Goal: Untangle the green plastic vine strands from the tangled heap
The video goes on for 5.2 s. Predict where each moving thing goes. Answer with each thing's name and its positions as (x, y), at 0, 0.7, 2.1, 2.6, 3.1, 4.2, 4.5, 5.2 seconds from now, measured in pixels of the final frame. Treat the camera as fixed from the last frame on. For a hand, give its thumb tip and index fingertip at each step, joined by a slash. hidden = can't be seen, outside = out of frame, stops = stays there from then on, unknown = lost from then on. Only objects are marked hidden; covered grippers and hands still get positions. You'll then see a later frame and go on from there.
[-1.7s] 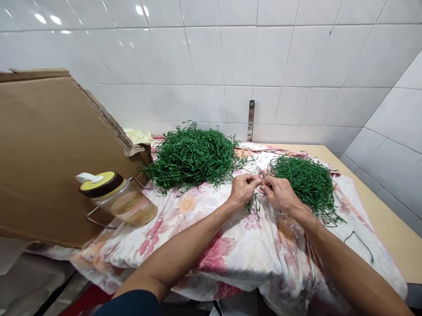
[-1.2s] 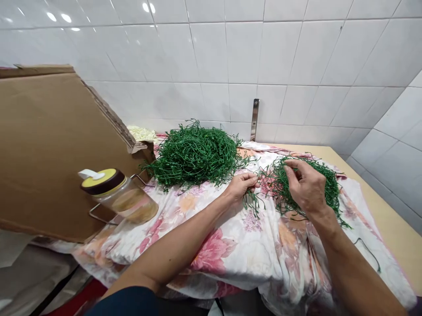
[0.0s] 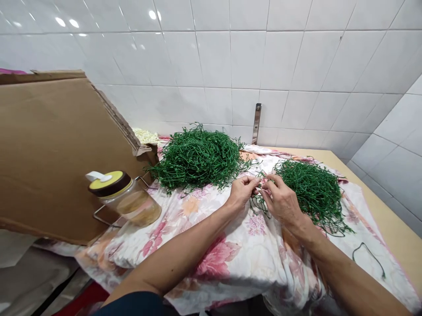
small tangle of green vine strands: (258, 197) (260, 199) (259, 198) (259, 196) (248, 190) (259, 199) (256, 198) (251, 191)
left hand: (264, 179)/(259, 184) (265, 181)/(261, 184) (262, 178)/(259, 188) (260, 182)/(260, 188) (254, 173)/(250, 180) (267, 188)/(266, 192) (265, 184)/(260, 191) (260, 176)/(255, 183)
right hand: (263, 190)/(263, 188) (266, 187)/(266, 186) (264, 185)/(264, 186) (263, 190)/(256, 187) (279, 173)/(277, 170) (264, 196)/(264, 201) (264, 192)/(264, 197) (262, 184)/(264, 192)

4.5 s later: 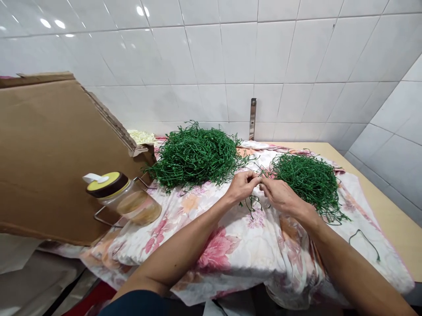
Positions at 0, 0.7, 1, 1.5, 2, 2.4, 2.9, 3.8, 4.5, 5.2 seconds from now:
small tangle of green vine strands: (254, 192) (249, 186) (254, 184) (263, 181) (261, 178) (267, 185) (266, 185) (271, 179) (270, 177) (267, 177)
left hand: (262, 178)/(258, 185) (257, 170)/(253, 177) (256, 167)/(257, 175) (263, 176)/(262, 172) (257, 172)/(254, 173) (266, 184)/(267, 183) (265, 182)/(267, 181) (268, 179)/(272, 181) (268, 176)/(273, 179) (262, 177)/(264, 179)
right hand: (262, 186)/(262, 191) (259, 178)/(261, 186) (291, 166)/(293, 159) (268, 178)/(267, 176) (272, 178)/(268, 179) (267, 180)/(265, 181) (268, 182)/(266, 181) (275, 175)/(273, 179) (274, 175)/(272, 179) (266, 183)/(272, 192)

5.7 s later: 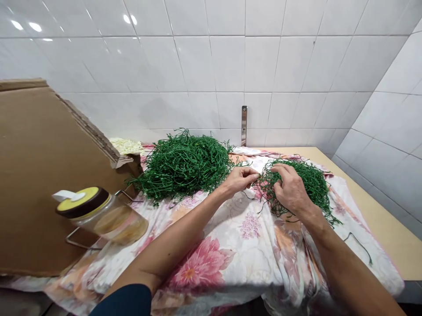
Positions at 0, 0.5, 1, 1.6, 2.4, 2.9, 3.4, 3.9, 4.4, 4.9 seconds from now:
left hand: (261, 177)/(259, 179) (263, 179)/(264, 181) (261, 180)/(263, 182) (262, 179)/(263, 181) (252, 181)/(257, 183) (258, 175)/(259, 177) (261, 176)/(262, 178) (261, 175)/(262, 177) (261, 180)/(263, 181) (260, 181)/(260, 182)
right hand: (279, 182)/(269, 171) (272, 172)/(270, 172) (264, 182)/(265, 184) (266, 178)/(267, 182) (263, 183)/(264, 189) (284, 168)/(284, 161) (264, 182)/(263, 182) stops

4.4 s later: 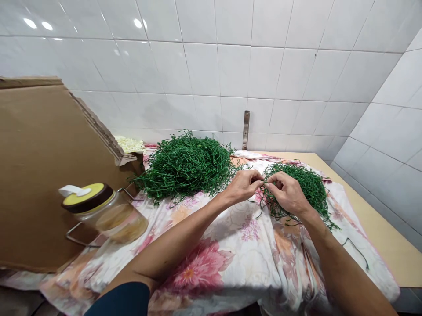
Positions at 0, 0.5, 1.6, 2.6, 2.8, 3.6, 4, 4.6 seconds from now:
right hand: (268, 184)/(269, 186) (265, 184)/(267, 187) (293, 173)/(283, 166) (268, 184)/(268, 186) (269, 185)/(269, 188) (294, 170)/(292, 168) (267, 181)/(264, 178) (267, 183)/(265, 185)

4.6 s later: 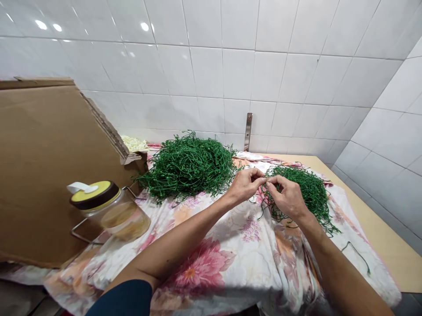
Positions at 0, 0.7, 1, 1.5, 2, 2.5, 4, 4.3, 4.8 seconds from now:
small tangle of green vine strands: (265, 184) (263, 185) (263, 186) (273, 182) (260, 182) (261, 187) (250, 185) (254, 187) (254, 183)
left hand: (266, 180)/(265, 182) (264, 180)/(262, 185) (266, 180)/(263, 186) (269, 185)/(269, 190) (263, 175)/(260, 179) (264, 177)/(261, 180) (256, 160)/(252, 166) (263, 170)/(259, 174) (252, 160)/(253, 162)
right hand: (269, 184)/(267, 186) (267, 183)/(268, 184) (266, 185)/(262, 185) (275, 182)/(273, 182) (278, 177)/(273, 171) (267, 183)/(265, 185) (250, 197)/(250, 195) (250, 193)/(252, 202) (262, 192)/(265, 202)

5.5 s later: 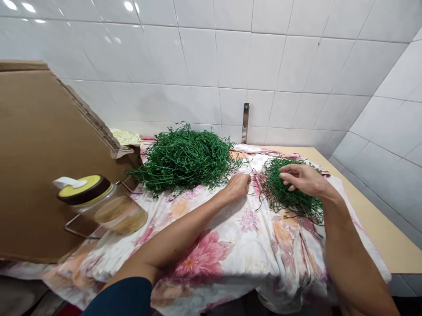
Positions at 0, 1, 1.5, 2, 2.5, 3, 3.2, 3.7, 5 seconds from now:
smaller pile of green vine strands: (291, 188) (298, 177) (300, 181) stops
green plastic vine sprig: hidden hidden hidden hidden hidden (218, 122) (204, 99) (244, 165) (250, 157)
left hand: (245, 186)/(250, 184) (274, 176)/(277, 175) (240, 179)/(243, 176) (264, 175)/(267, 166) (232, 170)/(235, 166) (206, 127)/(206, 124) (195, 107)/(193, 104) (244, 180)/(253, 181) (189, 145)/(190, 139)
right hand: (281, 173)/(280, 172) (285, 173)/(284, 170) (272, 173)/(269, 171) (273, 171)/(269, 169) (264, 178)/(259, 177) (260, 180)/(255, 179) (258, 178)/(253, 177) (236, 158)/(236, 162) (242, 151)/(248, 151)

